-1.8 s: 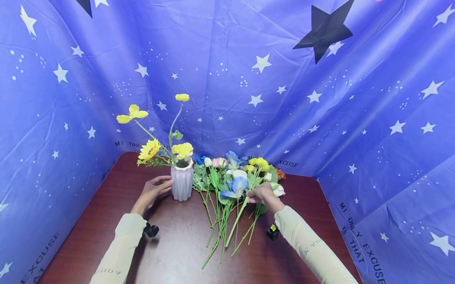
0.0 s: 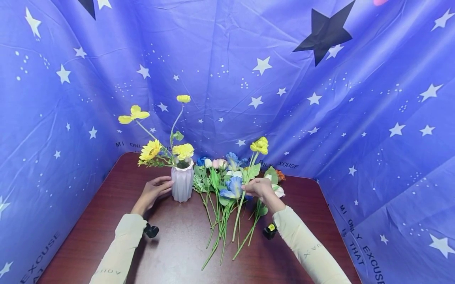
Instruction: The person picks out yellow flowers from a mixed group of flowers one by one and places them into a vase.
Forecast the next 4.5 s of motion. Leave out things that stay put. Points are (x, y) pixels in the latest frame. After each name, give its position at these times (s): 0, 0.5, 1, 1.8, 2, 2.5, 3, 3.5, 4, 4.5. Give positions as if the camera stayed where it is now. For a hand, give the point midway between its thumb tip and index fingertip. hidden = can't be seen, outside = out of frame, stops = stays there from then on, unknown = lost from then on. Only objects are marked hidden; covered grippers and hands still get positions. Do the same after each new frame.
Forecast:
yellow poppy stem with several blooms and leaves: (247, 181) (243, 177) (237, 171) (227, 158) (230, 146) (237, 122) (239, 110) (233, 112) (226, 117) (217, 124)
right hand: (250, 187) (247, 183) (240, 183) (232, 170) (235, 159) (239, 134) (234, 124) (226, 126) (220, 130) (212, 137)

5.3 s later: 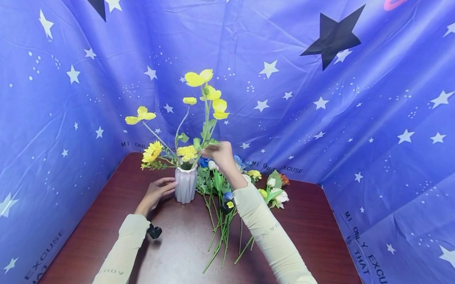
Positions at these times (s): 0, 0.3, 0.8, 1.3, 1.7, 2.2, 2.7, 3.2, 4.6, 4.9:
yellow poppy stem with several blooms and leaves: (208, 133) (204, 136) (202, 139) (202, 140) (203, 140) (200, 141) stops
right hand: (207, 148) (204, 152) (202, 157) (201, 159) (203, 158) (203, 160) stops

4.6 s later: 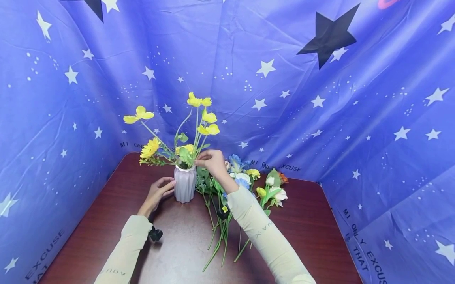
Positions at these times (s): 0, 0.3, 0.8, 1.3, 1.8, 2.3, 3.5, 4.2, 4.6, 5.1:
right hand: (201, 161) (201, 161) (208, 159) (234, 157) (257, 164) (266, 182) (257, 203) (250, 207) (248, 208) (247, 209)

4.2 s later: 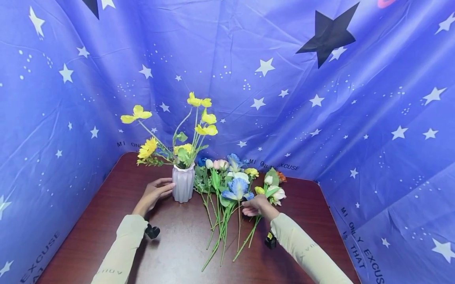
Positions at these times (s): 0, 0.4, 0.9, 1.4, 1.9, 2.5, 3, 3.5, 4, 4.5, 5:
single yellow poppy: (258, 195) (258, 195) (258, 195) (258, 195) (254, 198) (252, 197) (251, 197) (250, 195) (247, 193) (245, 188) (245, 185)
right hand: (249, 206) (247, 207) (245, 208) (243, 209) (244, 209) (246, 205) (247, 204) (246, 202) (246, 199) (247, 193) (248, 187)

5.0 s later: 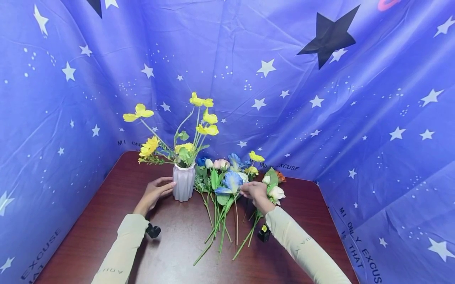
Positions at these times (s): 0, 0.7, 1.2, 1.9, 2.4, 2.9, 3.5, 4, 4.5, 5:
single yellow poppy: (247, 183) (249, 180) (248, 181) (248, 178) (248, 177) (245, 170) (240, 163) (239, 150) (235, 132) (226, 127)
right hand: (248, 187) (251, 185) (252, 186) (251, 184) (252, 181) (248, 175) (241, 169) (242, 158) (236, 141) (228, 137)

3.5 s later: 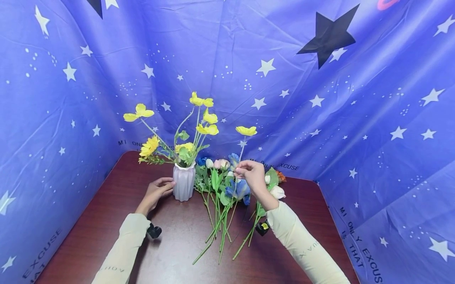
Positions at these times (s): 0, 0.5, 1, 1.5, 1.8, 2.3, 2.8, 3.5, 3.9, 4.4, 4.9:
single yellow poppy: (240, 163) (239, 149) (234, 131) (226, 127) (222, 128) (218, 124) (209, 130) (202, 136) (196, 140) (192, 146) (187, 149)
right hand: (241, 169) (242, 158) (236, 141) (228, 137) (223, 138) (218, 130) (206, 136) (202, 140) (197, 145) (193, 153) (191, 154)

